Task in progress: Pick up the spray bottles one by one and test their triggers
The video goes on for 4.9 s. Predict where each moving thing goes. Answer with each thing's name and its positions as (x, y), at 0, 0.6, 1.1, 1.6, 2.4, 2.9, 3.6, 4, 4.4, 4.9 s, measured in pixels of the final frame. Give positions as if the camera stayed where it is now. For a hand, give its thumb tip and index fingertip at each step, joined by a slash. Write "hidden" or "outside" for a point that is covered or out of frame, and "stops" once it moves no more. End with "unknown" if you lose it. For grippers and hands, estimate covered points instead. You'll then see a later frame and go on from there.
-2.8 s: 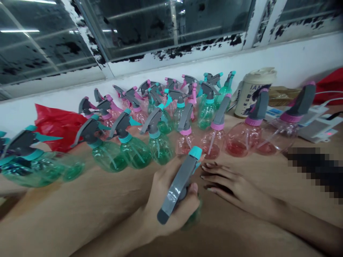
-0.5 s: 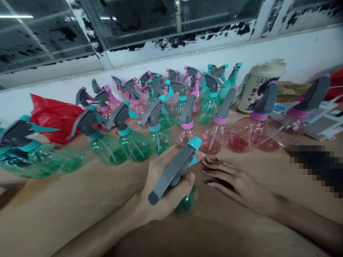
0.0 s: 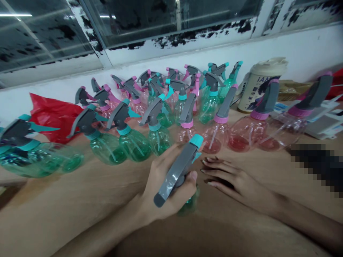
green spray bottle with grey trigger head: (183, 184) (183, 182) (183, 182) (183, 182) (183, 185) (183, 187) (181, 191) (174, 194) (92, 211) (58, 170)
left hand: (191, 172)/(198, 169) (191, 169)/(195, 160) unknown
right hand: (214, 185)/(203, 176) (214, 185)/(203, 176) (213, 185)/(203, 176) (214, 186)/(203, 176) (213, 185)/(202, 177) (213, 185)/(203, 175) (212, 184)/(201, 174) (212, 185)/(201, 174) (190, 184)/(184, 176) (85, 161)/(97, 138)

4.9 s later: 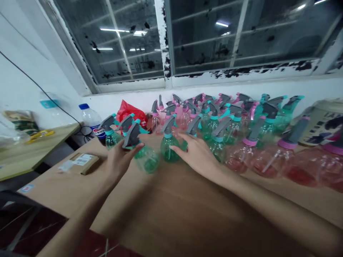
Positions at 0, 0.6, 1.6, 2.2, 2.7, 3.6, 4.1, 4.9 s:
green spray bottle with grey trigger head: (141, 150) (150, 140) (150, 137) stops
green spray bottle with grey trigger head: (169, 142) (169, 142) (168, 152) (215, 205) (260, 210) (259, 201) (259, 197) (258, 197)
left hand: (143, 143)/(138, 141) (152, 133)/(149, 132) (146, 168)/(146, 163) (250, 202)/(235, 168) (275, 193)/(291, 186) unknown
right hand: (173, 147)/(176, 134) (164, 145)/(172, 131) (162, 155)/(168, 138) (219, 227)/(216, 195) (291, 231)/(272, 194) (275, 199)/(262, 182) (275, 201)/(260, 182) (274, 201)/(260, 185)

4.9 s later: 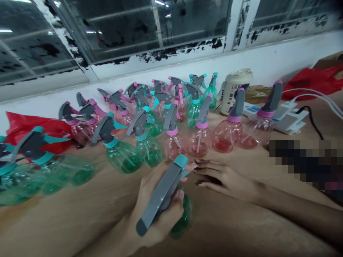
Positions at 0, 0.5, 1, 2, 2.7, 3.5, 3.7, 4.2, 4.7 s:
green spray bottle with grey trigger head: (173, 206) (173, 207) (172, 205) (165, 189) (163, 189) stops
left hand: (179, 193)/(193, 172) (181, 195)/(190, 185) (179, 192)/(187, 177) (170, 177)/(178, 171) (170, 177)/(176, 170) (173, 173)/(175, 160) (173, 171)/(177, 159) (171, 170)/(172, 166) (171, 167)/(174, 156)

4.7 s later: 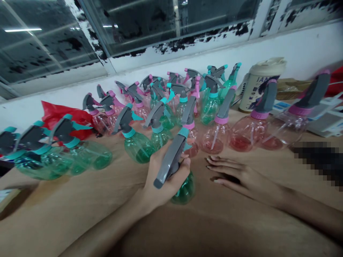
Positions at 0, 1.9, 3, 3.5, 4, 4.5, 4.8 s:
green spray bottle with grey trigger head: (178, 176) (178, 178) (92, 185) (104, 157) (109, 150) (110, 146) (110, 146)
green spray bottle with grey trigger head: (135, 141) (135, 141) (135, 141) (137, 146) (137, 147) (137, 176) (151, 211)
left hand: (188, 159)/(191, 148) (198, 175)/(191, 147) (82, 187)/(82, 177) (100, 154)/(101, 148) (107, 144)/(109, 136) (101, 190)/(101, 168) (160, 230)/(147, 171)
right hand: (219, 182)/(207, 173) (219, 183)/(207, 171) (146, 171)/(148, 157) (126, 153)/(142, 131) (122, 158)/(145, 136) (121, 196)/(144, 168) (148, 232)/(160, 187)

